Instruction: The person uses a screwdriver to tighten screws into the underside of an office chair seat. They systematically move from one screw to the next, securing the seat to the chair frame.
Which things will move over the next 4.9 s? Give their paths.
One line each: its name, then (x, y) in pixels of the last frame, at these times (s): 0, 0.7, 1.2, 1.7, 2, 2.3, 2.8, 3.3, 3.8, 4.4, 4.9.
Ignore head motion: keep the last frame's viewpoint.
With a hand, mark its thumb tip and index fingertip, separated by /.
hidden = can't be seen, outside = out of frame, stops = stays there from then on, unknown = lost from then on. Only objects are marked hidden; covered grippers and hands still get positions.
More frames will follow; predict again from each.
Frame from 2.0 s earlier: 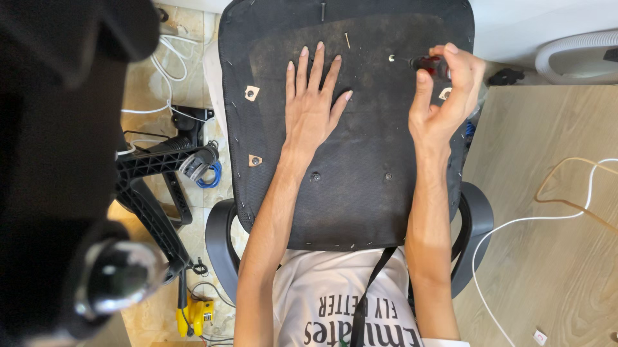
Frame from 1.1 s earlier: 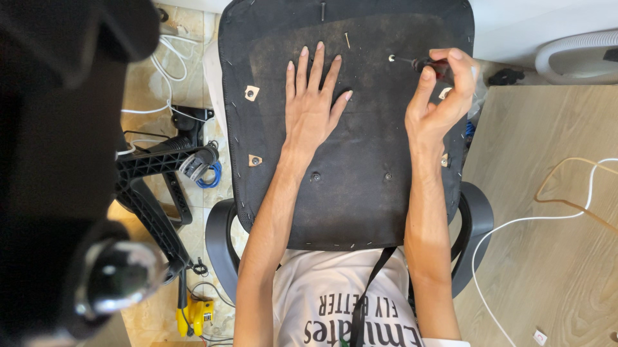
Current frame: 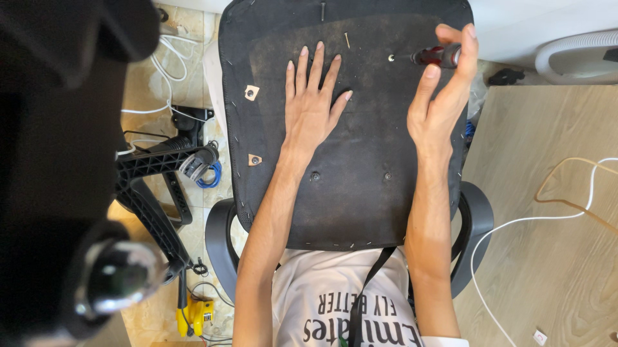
left hand: (350, 91)/(334, 56) (349, 104)/(302, 50) (347, 99)/(308, 51) stops
right hand: (430, 68)/(463, 35) (432, 69)/(469, 38) (446, 66)/(480, 35) (431, 66)/(466, 40) (434, 68)/(468, 41) (436, 69)/(473, 38) (446, 68)/(475, 39) (435, 68)/(468, 39) (439, 68)/(477, 35) (424, 66)/(462, 45) (429, 64)/(461, 44)

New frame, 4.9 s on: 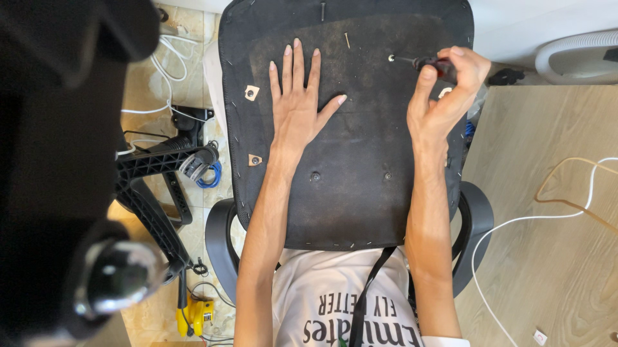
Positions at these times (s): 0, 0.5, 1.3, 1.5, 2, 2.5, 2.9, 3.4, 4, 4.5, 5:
red and black screwdriver: (428, 65) (441, 60) (447, 65) (446, 59) (439, 61) (442, 67) (439, 69) (439, 64) (440, 61) (438, 67) (442, 67)
right hand: (429, 63)/(460, 44) (449, 74)/(475, 38) (455, 66)/(466, 42) (457, 72)/(466, 39) (435, 71)/(451, 43) (438, 60)/(456, 39) (435, 67)/(449, 44) (442, 77)/(455, 36) (439, 76)/(451, 45) (434, 70)/(451, 50) (441, 71)/(453, 50)

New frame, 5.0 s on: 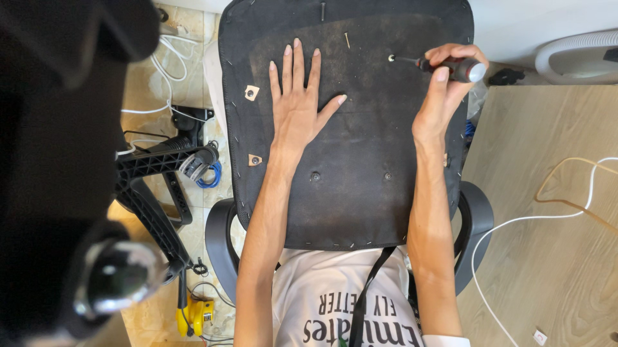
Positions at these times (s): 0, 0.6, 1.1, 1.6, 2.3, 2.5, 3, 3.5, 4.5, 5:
right hand: (440, 70)/(453, 49) (444, 71)/(456, 49) (437, 67)/(451, 49) (440, 73)/(451, 48) (435, 74)/(450, 51) (441, 79)/(461, 46) (445, 70)/(464, 42) (429, 71)/(449, 52) (433, 70)/(449, 47) (435, 69)/(449, 54)

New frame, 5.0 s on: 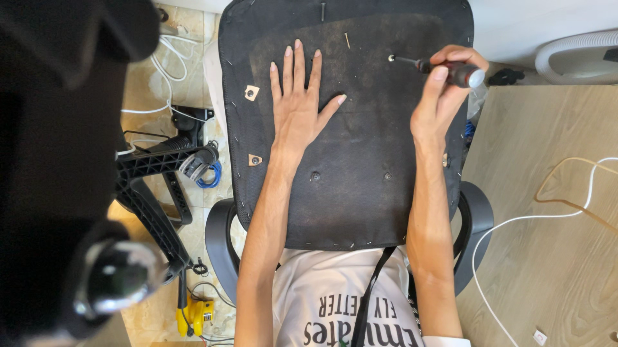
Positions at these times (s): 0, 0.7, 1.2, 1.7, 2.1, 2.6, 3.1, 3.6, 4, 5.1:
red and black screwdriver: (440, 69) (439, 64) (445, 68) (436, 70) (435, 65) (435, 58) (431, 61) (429, 73) (438, 77) (448, 79)
right hand: (435, 70)/(448, 55) (435, 72)/(453, 48) (449, 67)/(476, 35) (439, 77)/(466, 42) (434, 71)/(474, 44) (437, 65)/(477, 36) (430, 70)/(470, 45) (428, 79)/(466, 62) (440, 91)/(485, 74) (453, 87)/(508, 73)

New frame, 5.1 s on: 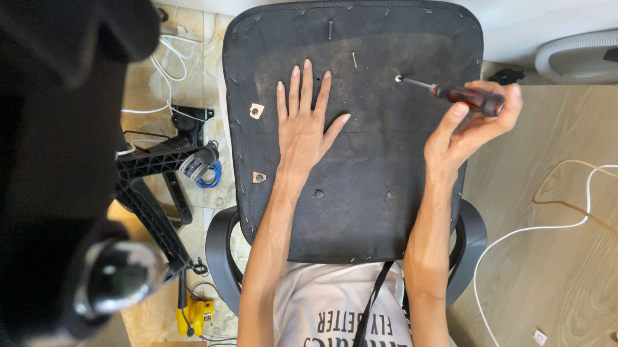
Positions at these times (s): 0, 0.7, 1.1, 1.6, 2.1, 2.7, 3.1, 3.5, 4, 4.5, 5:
red and black screwdriver: (454, 93) (449, 93) (448, 92) (436, 97) (445, 94) (441, 97) (440, 96) (441, 96) (439, 95) (455, 107) (438, 98)
left hand: (349, 114)/(325, 74) (348, 114)/(325, 74) (348, 114)/(325, 74) (348, 114)/(325, 74) (349, 114)/(326, 74) (348, 114)/(325, 74) (348, 114)/(325, 74) (348, 113)/(325, 73) (348, 114)/(325, 74) (352, 99)/(333, 59) (353, 68)/(340, 26)
right hand: (458, 102)/(516, 90) (456, 106)/(511, 87) (447, 105)/(495, 91) (438, 107)/(484, 95) (444, 107)/(493, 90) (444, 105)/(491, 91) (439, 101)/(489, 91) (438, 105)/(490, 91) (432, 105)/(480, 92) (474, 111)/(536, 106) (471, 88)/(502, 71)

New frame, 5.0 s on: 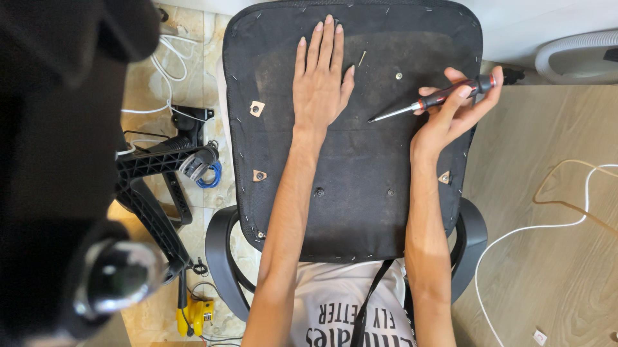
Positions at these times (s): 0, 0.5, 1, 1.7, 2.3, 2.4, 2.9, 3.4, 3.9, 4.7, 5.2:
red and black screwdriver: (436, 98) (434, 98) (432, 95) (430, 100) (429, 99) (432, 98) (425, 97) (403, 96) (372, 103) (345, 98) (346, 95)
black screw: hidden hidden hidden (314, 90) (307, 78) (315, 76) hidden hidden hidden hidden hidden
left hand: (352, 68)/(339, 27) (325, 84)/(327, 70) (317, 97)/(329, 78) (313, 91)/(316, 83) (306, 82)/(305, 70) (311, 78)/(313, 65) (311, 82)/(321, 64) (324, 80)/(322, 66) (324, 89)/(321, 60) (319, 88)/(306, 50) (318, 91)/(272, 43)
right hand: (469, 88)/(500, 71) (469, 84)/(492, 67) (466, 79)/(489, 62) (464, 82)/(486, 64) (460, 82)/(486, 64) (451, 81)/(488, 65) (430, 84)/(482, 62) (400, 96)/(460, 62) (369, 105)/(393, 78) (347, 117)/(355, 86) (349, 111)/(357, 85)

